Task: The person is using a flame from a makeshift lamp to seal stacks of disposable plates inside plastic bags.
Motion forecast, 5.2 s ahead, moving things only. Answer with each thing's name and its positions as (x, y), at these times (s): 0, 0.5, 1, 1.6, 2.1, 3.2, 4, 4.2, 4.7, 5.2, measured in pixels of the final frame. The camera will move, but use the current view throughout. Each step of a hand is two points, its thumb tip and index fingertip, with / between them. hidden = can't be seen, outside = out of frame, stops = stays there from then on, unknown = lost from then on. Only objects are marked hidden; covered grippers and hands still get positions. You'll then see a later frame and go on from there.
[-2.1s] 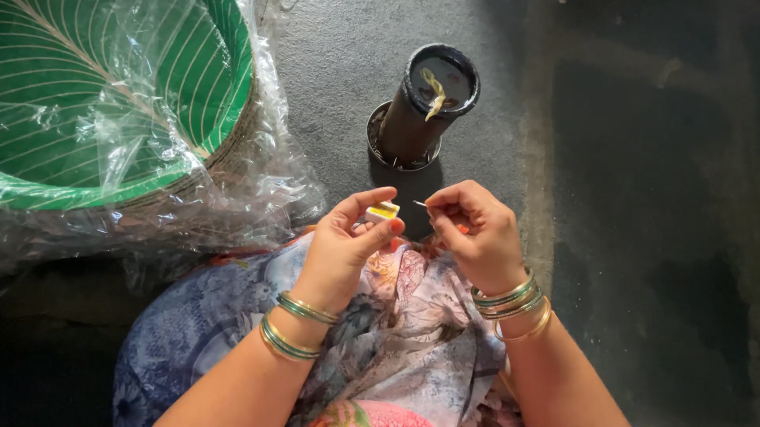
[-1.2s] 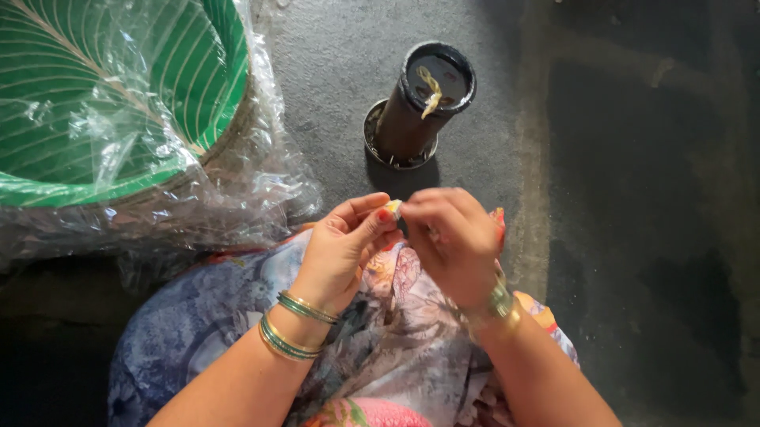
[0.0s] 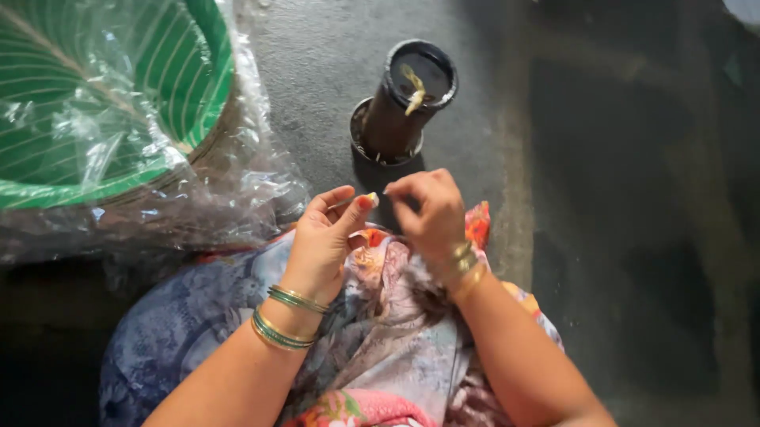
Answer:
matchstick: (400, 189) (392, 194) (410, 184) (396, 197) (433, 157) (414, 129) stops
right hand: (398, 199)/(395, 191) (407, 201)/(402, 192) (419, 188)/(423, 184) (405, 202)/(406, 197) (442, 165)/(440, 161) (422, 137)/(418, 147) stops

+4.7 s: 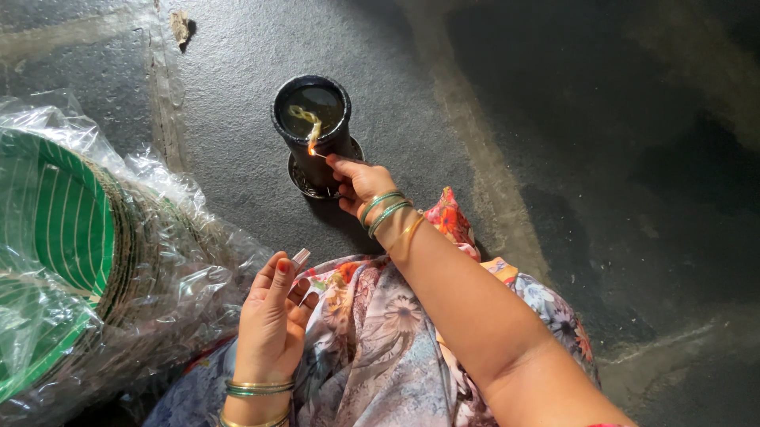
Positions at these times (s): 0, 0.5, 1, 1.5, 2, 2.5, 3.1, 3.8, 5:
right hand: (333, 159)/(334, 164) (333, 160)/(337, 169) (335, 161)/(335, 167) (335, 162)/(336, 168) (332, 162)/(336, 169) (330, 155)/(331, 157) (333, 141)/(336, 140) (332, 140)/(335, 138) (326, 143)/(333, 145)

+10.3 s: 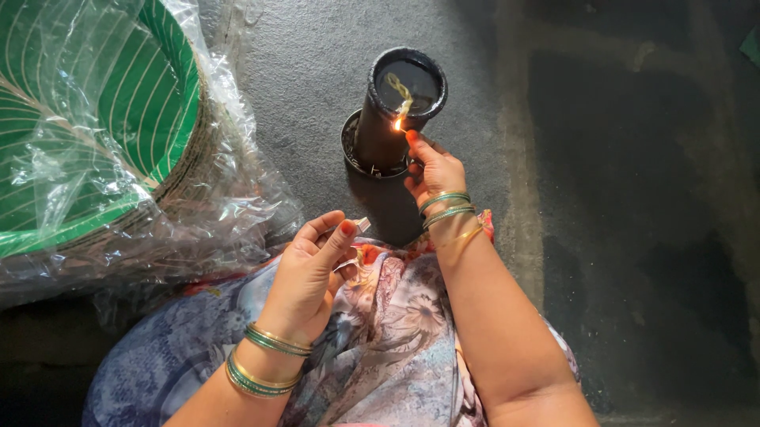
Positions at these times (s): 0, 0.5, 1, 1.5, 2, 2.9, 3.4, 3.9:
matchstick: (403, 130) (402, 130) (403, 132) (405, 128) (406, 129) (436, 186) (407, 170) (422, 182)
right hand: (414, 135)/(413, 137) (412, 135)/(415, 139) (413, 134)/(417, 141) (416, 131)/(419, 137) (416, 133)/(419, 137) (447, 166)/(453, 169) (416, 163)/(422, 163) (435, 178)/(439, 177)

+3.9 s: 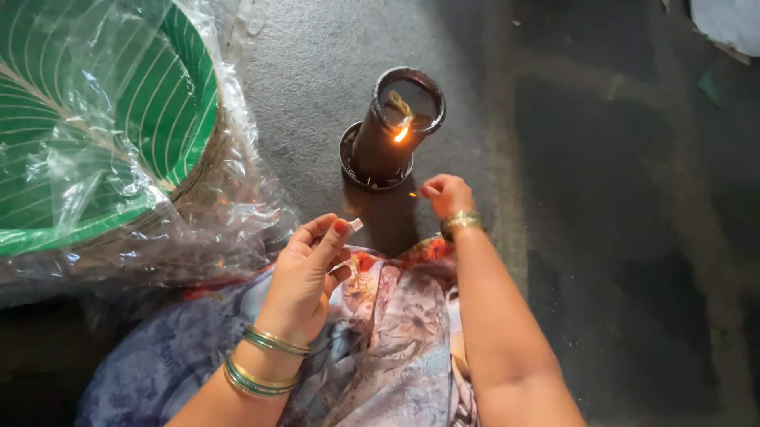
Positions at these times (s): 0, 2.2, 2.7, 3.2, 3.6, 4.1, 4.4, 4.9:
bagged stack of green leaf-print plates: (81, 116) (81, 116) (81, 116) (81, 116) (194, 189) (369, 405) (466, 327) (431, 290)
left hand: (337, 227)/(336, 219) (419, 329)/(425, 323) (413, 298)/(413, 281) (172, 394)/(109, 362) (205, 344)/(165, 337) outside outside/(405, 403) (398, 315)/(394, 277)
right hand: (428, 190)/(432, 189) outside outside (531, 362)/(551, 337) (510, 370)/(516, 339) (494, 410)/(494, 352) (632, 406)/(673, 376) (527, 347)/(538, 267)

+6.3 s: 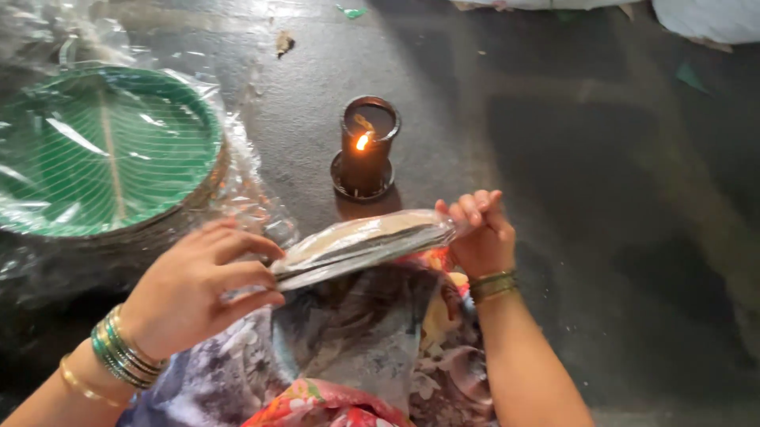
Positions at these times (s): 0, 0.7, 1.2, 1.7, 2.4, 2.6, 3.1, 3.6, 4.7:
bagged stack of green leaf-print plates: (362, 251) (381, 242) (388, 230) (400, 208) (399, 265) (391, 256) (408, 241) (409, 207) (470, 305)
left hand: (275, 289)/(265, 276) (418, 190)/(406, 199) (330, 286)/(298, 215) (288, 261)/(284, 201) (350, 343)/(346, 342) (355, 341)/(350, 338) (312, 245)/(309, 228) (327, 239)/(312, 218) (388, 332)/(401, 303)
right hand: (502, 194)/(481, 202) (428, 213)/(436, 180) (394, 166)/(398, 161) (384, 150)/(388, 143) (452, 265)/(428, 229) (370, 346)/(363, 283) (363, 210)/(365, 208) (370, 136)/(375, 132) (490, 379)/(510, 361)

